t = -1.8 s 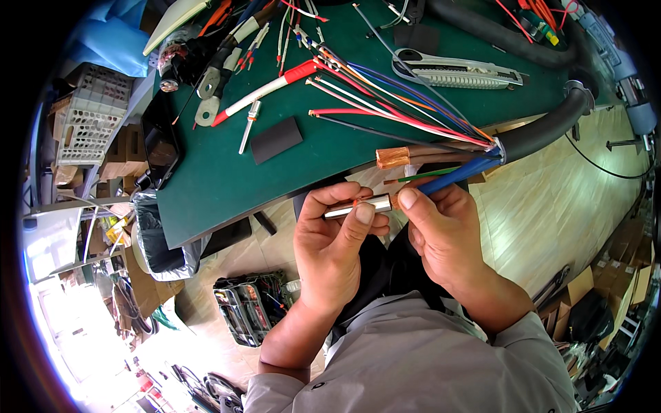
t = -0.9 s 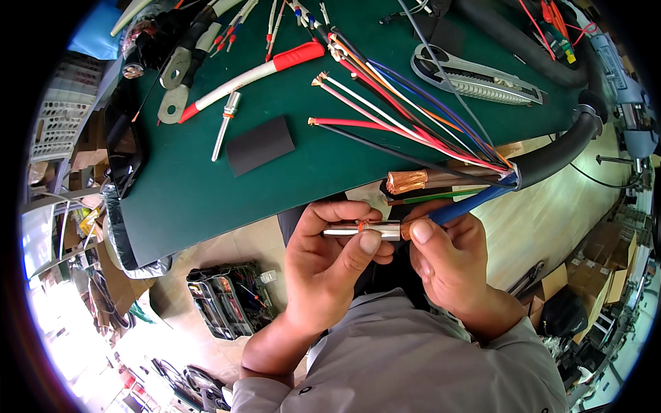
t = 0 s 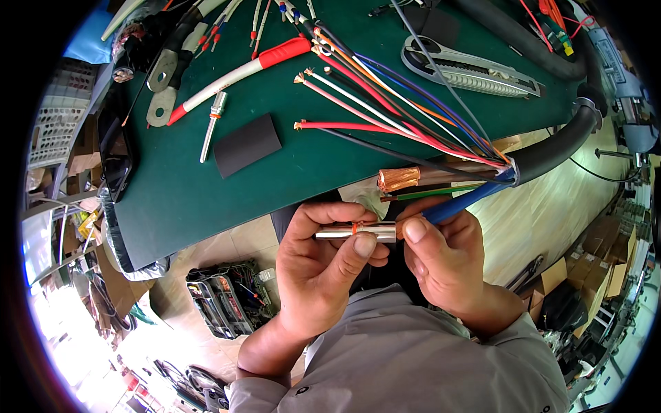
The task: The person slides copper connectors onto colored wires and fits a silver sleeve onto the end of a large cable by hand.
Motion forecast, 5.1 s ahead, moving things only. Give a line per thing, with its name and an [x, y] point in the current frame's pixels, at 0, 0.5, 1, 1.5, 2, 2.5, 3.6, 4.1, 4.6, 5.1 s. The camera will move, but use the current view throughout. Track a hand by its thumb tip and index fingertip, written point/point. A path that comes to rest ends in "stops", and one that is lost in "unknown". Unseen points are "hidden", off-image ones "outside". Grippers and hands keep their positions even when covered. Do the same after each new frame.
right hand: [408, 224]/[404, 215] [406, 223]/[402, 216] [405, 222]/[401, 214] [405, 215]/[396, 218] [406, 214]/[391, 214] [405, 236]/[395, 214] [395, 233]/[385, 232] [393, 231]/[381, 233] [391, 225]/[377, 234] [395, 226]/[377, 232]

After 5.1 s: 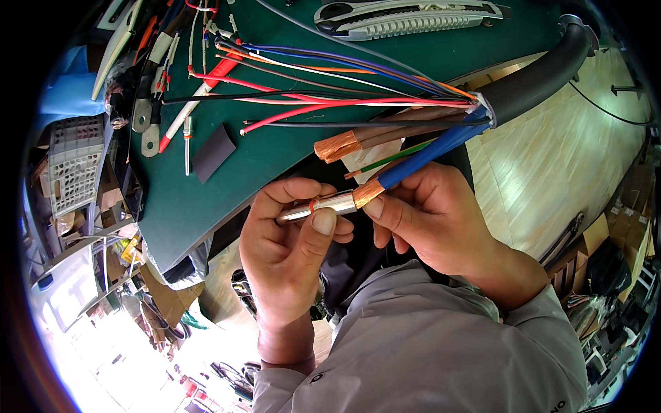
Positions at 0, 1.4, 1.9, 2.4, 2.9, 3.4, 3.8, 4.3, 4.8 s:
right hand: [362, 197]/[354, 205] [363, 200]/[353, 206] [364, 203]/[356, 211] [365, 201]/[355, 210] [367, 202]/[354, 205] [368, 194]/[352, 200] [364, 198]/[352, 201] [355, 187]/[356, 207] [354, 183]/[354, 204]

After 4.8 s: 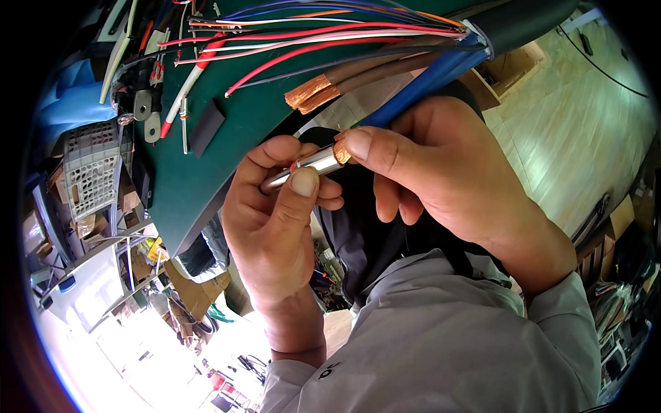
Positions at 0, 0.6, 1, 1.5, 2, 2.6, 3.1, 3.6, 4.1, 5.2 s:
silver connector pin with orange ring: [302, 168] [301, 173] [303, 174] [306, 177] [306, 176] [322, 178] [336, 193] [341, 193] [333, 188] [340, 189]
left hand: [297, 172]/[290, 140] [298, 178]/[287, 142] [304, 180]/[288, 149] [307, 184]/[291, 152] [306, 185]/[293, 153] [330, 191]/[313, 155] [350, 207]/[330, 171] [353, 209]/[335, 174] [348, 203]/[327, 167] [368, 196]/[342, 158]
right hand: [340, 136]/[350, 165] [341, 139]/[342, 160] [344, 141]/[349, 169] [344, 143]/[354, 170] [345, 140]/[377, 189] [365, 152]/[361, 165] [383, 169]/[367, 158] [450, 140]/[412, 139] [427, 107]/[433, 148] [406, 96]/[417, 154]

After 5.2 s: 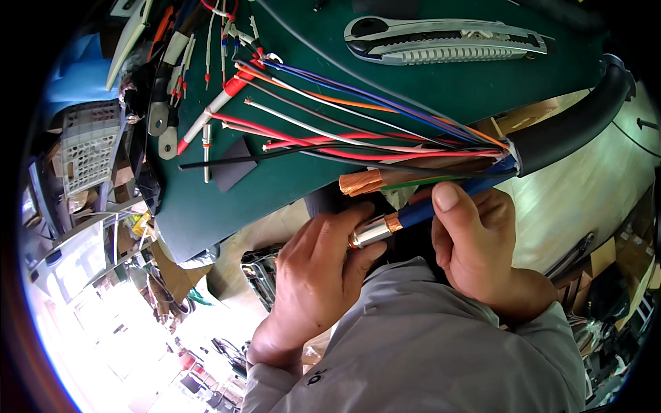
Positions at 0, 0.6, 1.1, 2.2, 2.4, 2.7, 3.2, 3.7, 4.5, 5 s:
large black multi-core cable with stripped colored wires: [531, 148] [529, 148] [529, 145] [535, 143] [536, 141] [526, 120] [481, 80] [498, 84] [491, 94] [500, 99]
silver connector pin with orange ring: [356, 239] [345, 245] [354, 239] [354, 226] [350, 226] [303, 193] [268, 137] [288, 145] [315, 165] [309, 174]
left hand: [379, 246]/[364, 213] [378, 242]/[360, 215] [382, 246]/[372, 218] [380, 233]/[371, 202] [375, 231]/[363, 202] [345, 199]/[320, 175] [293, 136]/[294, 140] [308, 148]/[308, 147] [338, 171]/[326, 137] [332, 178]/[318, 144]
right hand: [435, 181]/[430, 229] [421, 192]/[414, 212] [427, 182]/[416, 224] [435, 185]/[431, 226] [449, 247]/[468, 219] [435, 143]/[427, 126] [405, 114]/[383, 78] [384, 113]/[367, 109] [388, 139]/[387, 136] [405, 142]/[408, 126]

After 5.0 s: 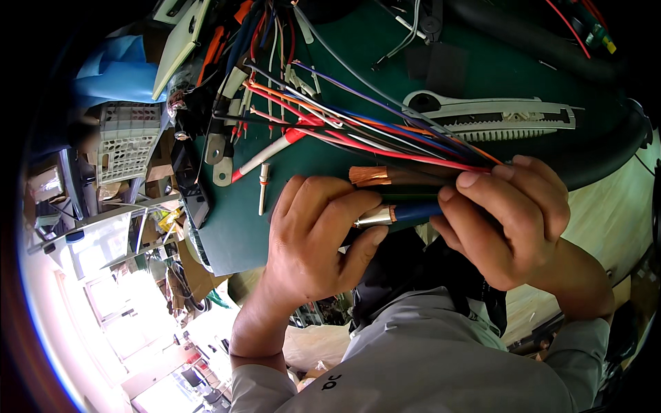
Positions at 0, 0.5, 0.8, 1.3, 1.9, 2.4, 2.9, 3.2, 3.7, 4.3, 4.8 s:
silver connector pin with orange ring: hidden hidden hidden hidden outside outside [178, 58] [286, 168] [318, 170] [326, 166] [327, 166]
left hand: [377, 226]/[369, 196] [334, 204]/[312, 197] [256, 197]/[241, 190] [200, 167]/[189, 159] outside outside [149, 22]/outside [294, 175]/[292, 127] [337, 181]/[333, 144] [344, 180]/[342, 149] [352, 180]/[350, 150]
right hand: [444, 205]/[448, 195] [448, 192]/[434, 160] [448, 176]/[439, 144] [437, 170]/[431, 138] [422, 170]/[426, 143] [421, 167]/[434, 154] [420, 168]/[432, 148] [419, 165]/[421, 143] [414, 170]/[416, 145] [411, 171]/[422, 154] [408, 169]/[423, 157]

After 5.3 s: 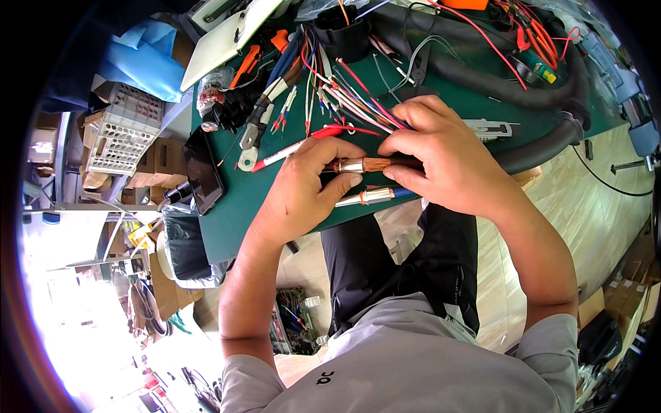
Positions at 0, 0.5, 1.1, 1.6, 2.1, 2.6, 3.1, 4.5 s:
right hand: [392, 169]/[396, 154] [391, 168]/[390, 147] [386, 167]/[389, 159] [403, 181]/[397, 162] [406, 172]/[410, 166] [403, 170]/[408, 166] [404, 172]/[412, 168] [487, 110]/[470, 99]

